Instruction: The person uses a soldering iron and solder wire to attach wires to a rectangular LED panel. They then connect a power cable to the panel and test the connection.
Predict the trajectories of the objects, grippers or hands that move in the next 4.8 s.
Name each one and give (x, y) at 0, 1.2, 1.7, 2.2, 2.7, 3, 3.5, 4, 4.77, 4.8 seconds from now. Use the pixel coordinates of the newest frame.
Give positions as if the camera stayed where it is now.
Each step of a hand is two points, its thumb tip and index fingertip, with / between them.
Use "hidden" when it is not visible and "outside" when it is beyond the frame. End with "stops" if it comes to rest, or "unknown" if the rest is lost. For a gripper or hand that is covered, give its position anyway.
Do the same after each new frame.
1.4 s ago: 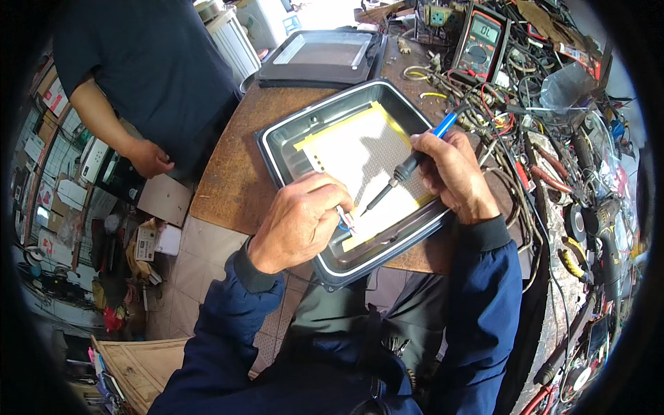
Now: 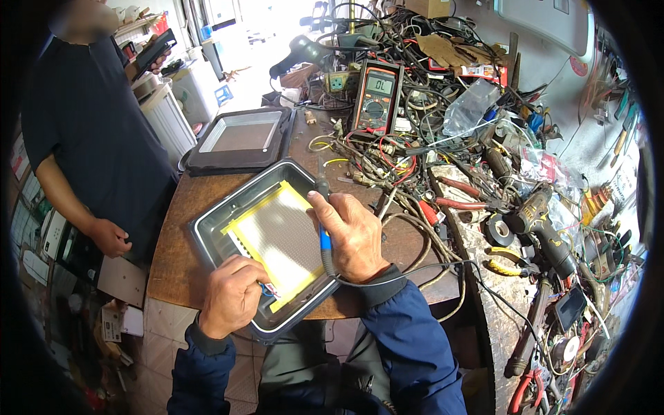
blue-handled soldering iron: (324, 216) (354, 201) (359, 199) (359, 199) (358, 198) (358, 199) (357, 198) (358, 197) (370, 196) (371, 196)
left hand: (252, 280)/(262, 278) (220, 281)/(229, 270) (222, 270)/(239, 256) (235, 261)/(241, 235) (233, 259)/(240, 232) (235, 267)/(249, 240) (249, 289)/(274, 259) (262, 301)/(290, 274) (210, 264)/(206, 242) (212, 263)/(207, 243)
right hand: (316, 219)/(313, 194) (344, 196)/(346, 177) (349, 191)/(352, 175) (348, 191)/(351, 176) (345, 192)/(349, 175) (346, 192)/(349, 175) (345, 192)/(349, 174) (345, 191)/(349, 174) (356, 189)/(359, 173) (357, 189)/(361, 173)

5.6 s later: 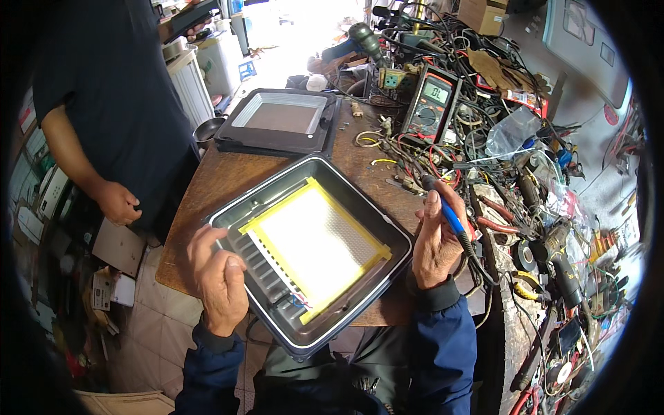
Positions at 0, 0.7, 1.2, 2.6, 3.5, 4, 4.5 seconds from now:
blue-handled soldering iron: (443, 204) (510, 265) (455, 295) (442, 301) (412, 273) (425, 282) (431, 289)
LED panel in black housing: (309, 251) (294, 234) (290, 232) (267, 225) (324, 250) stops
left hand: (233, 260)/(237, 270) (227, 258)/(234, 256) (224, 254)/(234, 254) (204, 242)/(209, 246) (478, 332)/(486, 317) unknown
right hand: (431, 196)/(434, 185) (505, 261)/(512, 239) (444, 297)/(462, 282) (436, 292)/(451, 280) (412, 271)/(430, 256) (427, 277)/(446, 261) (425, 280)/(444, 265)

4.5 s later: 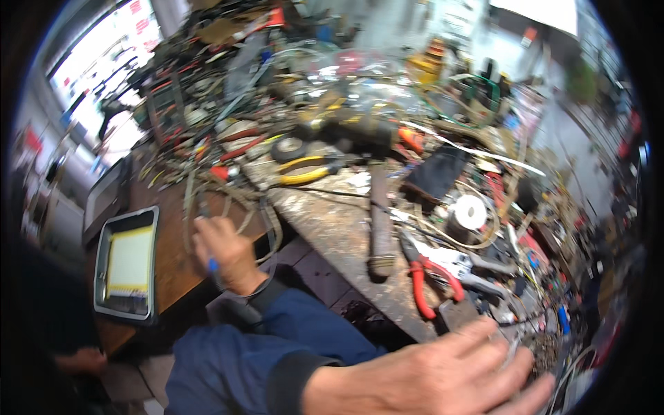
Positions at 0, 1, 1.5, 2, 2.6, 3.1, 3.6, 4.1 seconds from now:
blue-handled soldering iron: (209, 244) (214, 244) (196, 225) hidden hidden hidden (208, 239) (219, 228)
white spool of solder wire: (467, 216) (467, 216) (467, 216) (467, 216) (467, 216) (467, 216) (461, 155) (146, 233)
black and yellow cordless drill: (351, 129) (351, 129) (351, 129) (329, 96) (359, 132) (328, 122) stops
left hand: (516, 396)/(534, 370) (353, 317)/(360, 295) (365, 180)/(376, 145) (349, 99)/(358, 73) (365, 149)/(385, 125) (428, 205)/(451, 164) (457, 175)/(450, 133) (162, 237)/(140, 218)
right hand: (196, 241)/(199, 220) (204, 241)/(202, 223) (204, 248)/(205, 229) (226, 250)/(231, 227) (231, 221)/(235, 200) (194, 232)/(195, 212) (199, 237)/(197, 220) (212, 227)/(209, 209)

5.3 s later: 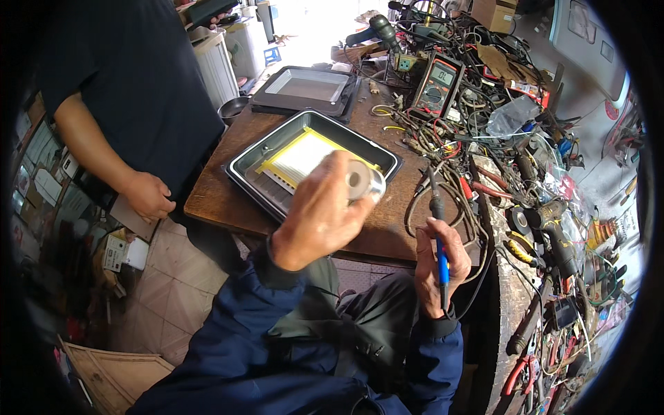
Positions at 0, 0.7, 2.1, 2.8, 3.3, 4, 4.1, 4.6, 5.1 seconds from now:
blue-handled soldering iron: (440, 239) (430, 218) (372, 180) (382, 249) (374, 266) (364, 265) (361, 264) stops
white spool of solder wire: (362, 183) (240, 176) (263, 170) stops
left hand: (369, 194)/(357, 166) (263, 185)/(249, 167) (339, 187)/(342, 183) (321, 209)/(321, 204) (323, 209)/(321, 203) (316, 214)/(314, 208) stops
right hand: (420, 233)/(431, 221) (408, 217)/(420, 202) (353, 187)/(354, 168) (366, 246)/(381, 223) (359, 262)/(373, 244) (346, 259)/(366, 239) (344, 258)/(363, 241) (348, 247)/(359, 244) (350, 244)/(360, 242)

